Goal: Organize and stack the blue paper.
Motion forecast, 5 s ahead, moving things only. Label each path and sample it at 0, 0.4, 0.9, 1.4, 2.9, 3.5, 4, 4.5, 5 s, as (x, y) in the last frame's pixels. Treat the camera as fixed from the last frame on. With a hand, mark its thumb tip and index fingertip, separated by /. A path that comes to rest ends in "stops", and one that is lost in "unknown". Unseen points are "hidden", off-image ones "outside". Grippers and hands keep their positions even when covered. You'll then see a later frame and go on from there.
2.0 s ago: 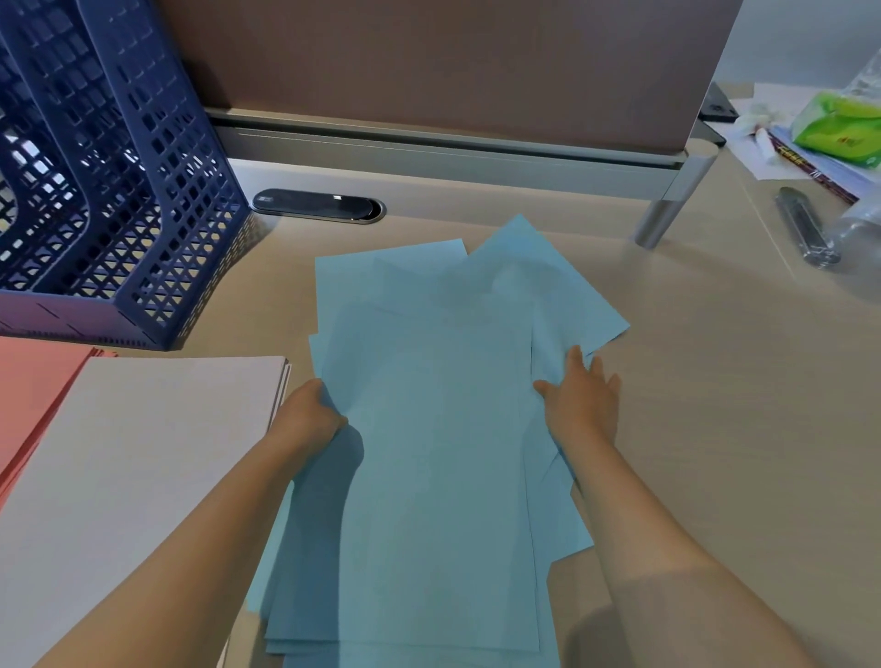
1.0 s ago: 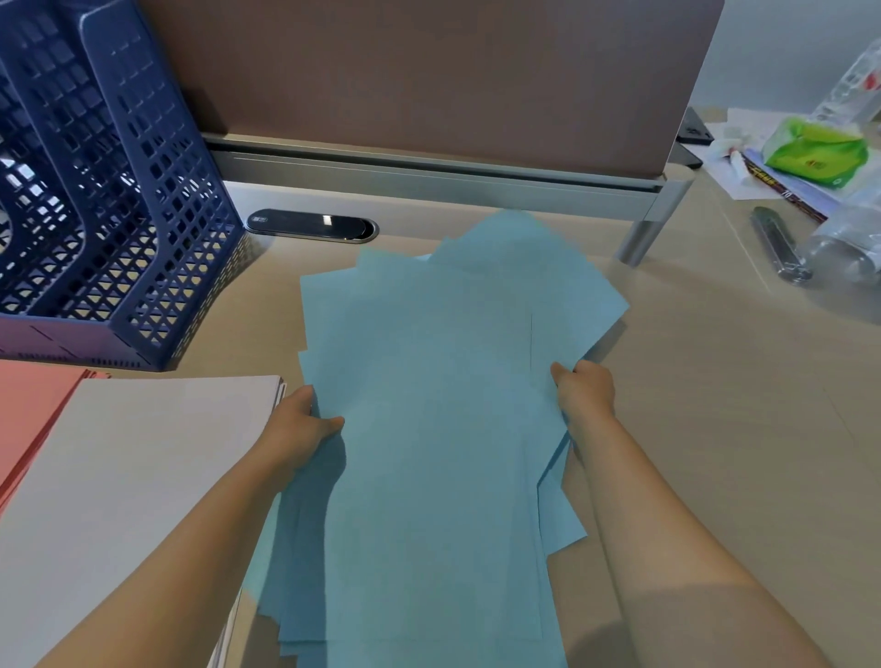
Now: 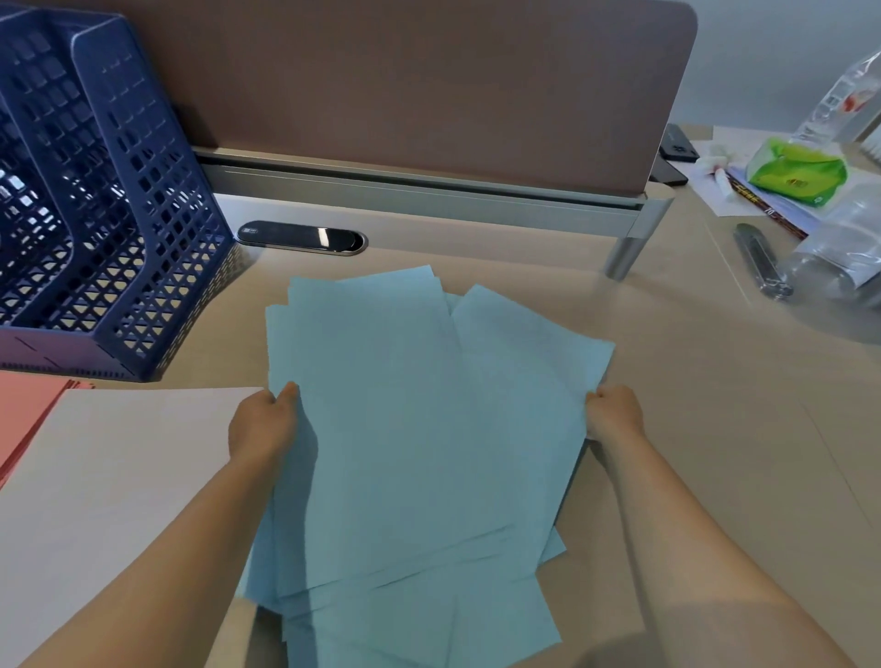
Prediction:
stack of blue paper: (420, 461) (438, 444) (427, 423) (435, 440) (462, 347) (486, 214) (515, 82) (491, 226) (494, 216)
left hand: (289, 380)/(292, 416) (338, 388)/(313, 384) (363, 359)/(325, 319) (347, 381)/(314, 367) (369, 321)/(378, 278) (386, 226)/(379, 171) (403, 162)/(403, 121) (421, 232)/(409, 182) (402, 210)/(407, 176)
right hand: (591, 398)/(581, 409) (545, 381)/(597, 353) (503, 343)/(529, 322) (537, 390)/(561, 387) (544, 332)/(535, 305) (595, 252)/(593, 215) (614, 176)/(625, 136) (574, 239)/(583, 195) (579, 240)/(587, 210)

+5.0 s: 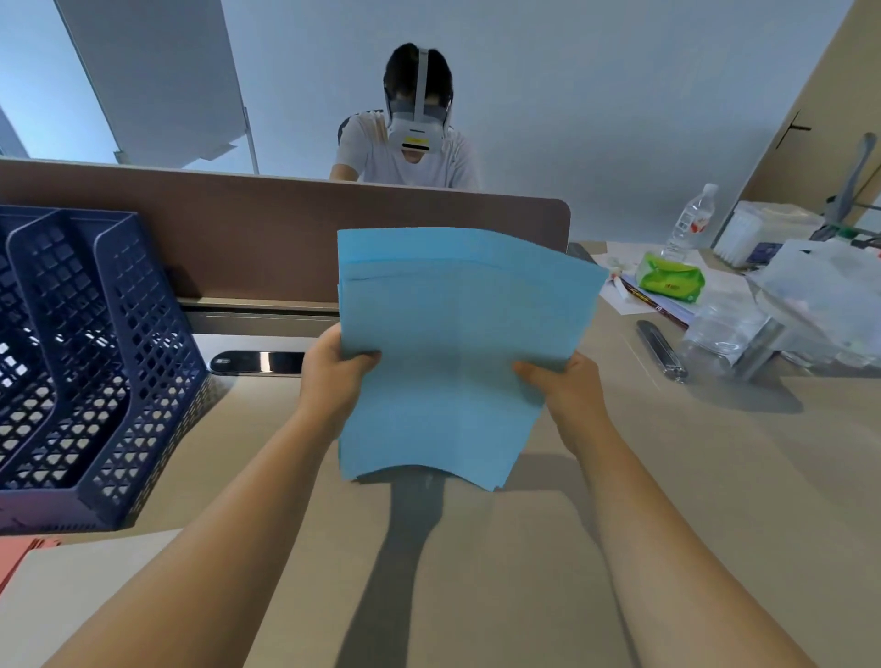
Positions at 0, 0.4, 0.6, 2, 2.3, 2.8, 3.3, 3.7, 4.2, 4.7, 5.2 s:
stack of blue paper: (447, 355) (440, 362) (437, 399) (446, 382) (444, 381) (445, 373) (385, 365) (95, 497) outside outside outside
left hand: (376, 355)/(379, 332) (376, 378)/(375, 364) (377, 414)/(375, 393) (392, 402)/(381, 367) (387, 397)/(371, 370) (384, 421)/(376, 396) (309, 429)/(300, 409) outside outside outside outside
right hand: (513, 368)/(515, 347) (502, 367)/(503, 353) (500, 403)/(498, 386) (530, 356)/(561, 296) (540, 328)/(522, 277) (494, 403)/(493, 385) (451, 385)/(444, 362) (205, 447)/(178, 433) outside outside outside

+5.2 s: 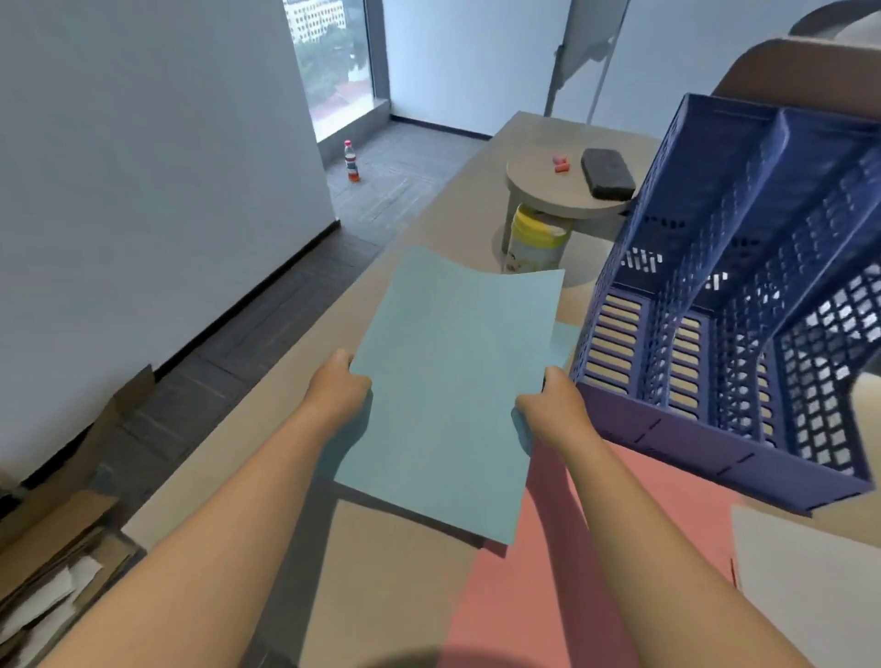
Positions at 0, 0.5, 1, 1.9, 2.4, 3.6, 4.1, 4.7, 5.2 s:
stack of blue paper: (447, 393) (458, 391) (459, 391) (459, 392) (387, 326) (381, 261) (411, 262) (445, 278) (492, 292)
left hand: (360, 377)/(366, 367) (386, 375)/(379, 359) (415, 357)/(395, 360) (410, 357)/(415, 347) (321, 325)/(327, 309) (322, 227)/(321, 186) (367, 267)/(363, 243) (382, 298)/(389, 276) (400, 292)/(418, 275)
right hand: (527, 399)/(531, 390) (529, 421)/(544, 400) (513, 424)/(523, 411) (508, 416)/(524, 404) (449, 355)/(489, 348) (450, 269)/(458, 232) (464, 276)/(471, 252) (482, 315)/(481, 305) (539, 323)/(534, 302)

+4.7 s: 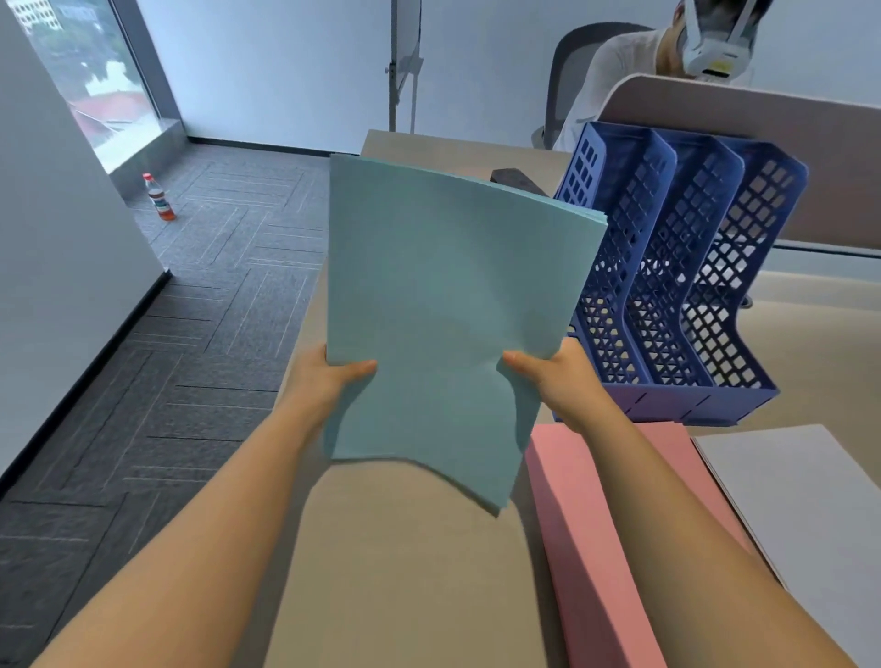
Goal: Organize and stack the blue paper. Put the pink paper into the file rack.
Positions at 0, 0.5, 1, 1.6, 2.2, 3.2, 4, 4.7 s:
stack of blue paper: (443, 328) (511, 332) (613, 358) (818, 333) outside (819, 270) (742, 286) (745, 305)
left hand: (372, 365)/(369, 339) (396, 354)/(403, 330) (509, 366)/(512, 351) (652, 366)/(637, 359) (648, 372)/(643, 390) (647, 371)/(647, 389) (642, 368)/(639, 379) (626, 372)/(615, 352)
right hand: (501, 355)/(494, 346) (579, 352)/(581, 337) (718, 360)/(695, 353) outside outside outside/(878, 282) (791, 317)/(775, 309) (782, 348)/(792, 327)

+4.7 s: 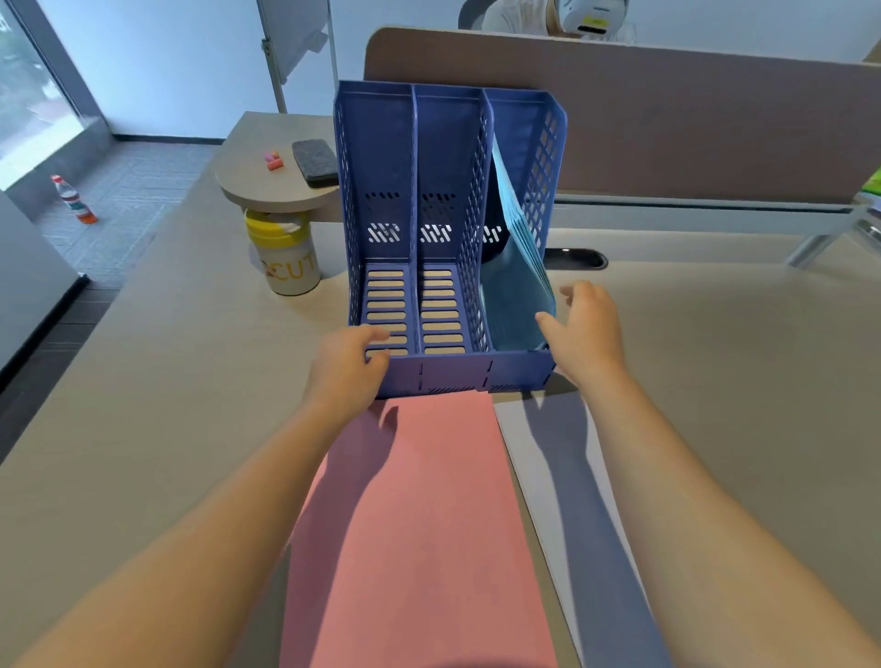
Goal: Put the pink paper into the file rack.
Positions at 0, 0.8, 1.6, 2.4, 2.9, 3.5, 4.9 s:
stack of pink paper: (420, 530) (396, 538) (379, 546) (226, 335) (223, 350) (257, 322) (276, 397)
left hand: (380, 343)/(382, 323) (313, 525)/(281, 512) (281, 536)/(262, 532) (72, 341)/(45, 326) (92, 299)/(53, 267) (163, 358)/(146, 324) (189, 371)/(188, 366)
right hand: (542, 306)/(562, 284) (482, 539)/(510, 510) (433, 505)/(435, 484) (307, 338)/(293, 302) (269, 299)/(268, 273) (300, 344)/(297, 323) (307, 368)/(300, 381)

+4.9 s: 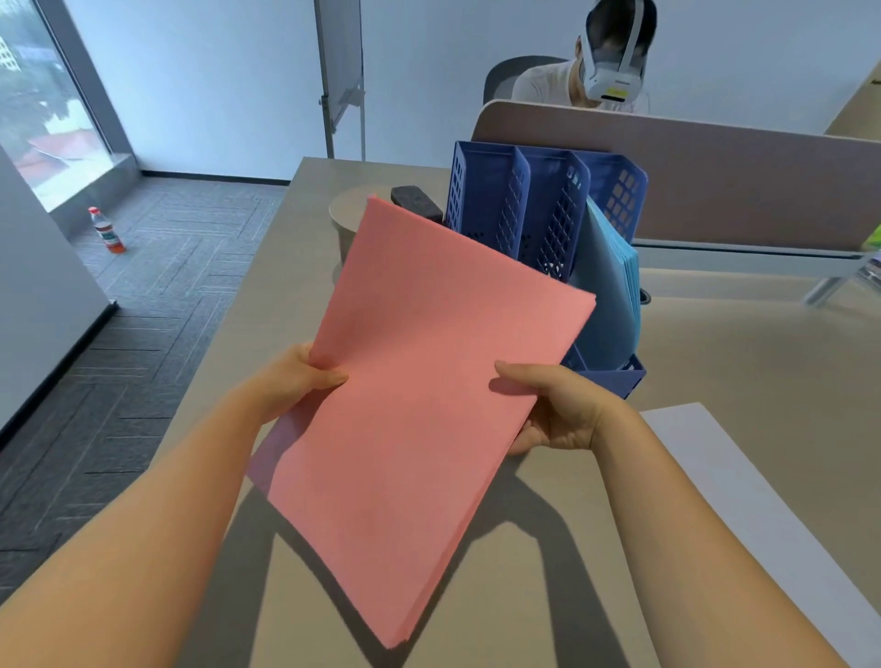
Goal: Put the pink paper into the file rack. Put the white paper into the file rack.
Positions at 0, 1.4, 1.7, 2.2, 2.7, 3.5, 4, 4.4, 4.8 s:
stack of pink paper: (413, 406) (626, 277) (625, 258) (659, 260) (607, 237) (549, 261) (551, 290) (557, 286) (557, 286)
left hand: (340, 382)/(347, 376) (482, 376)/(471, 366) (481, 373)/(480, 383) (454, 373)/(462, 371) (462, 367)/(461, 339) (460, 367)/(458, 341) (460, 368)/(458, 344) (476, 371)/(471, 350) (567, 455)/(548, 430)
right hand: (481, 375)/(477, 386) (710, 266)/(691, 276) (725, 246)/(712, 253) (742, 246)/(723, 253) (679, 243)/(667, 248) (590, 274)/(581, 279) (572, 291)/(571, 262) (611, 314)/(601, 311) (722, 445)/(714, 432)

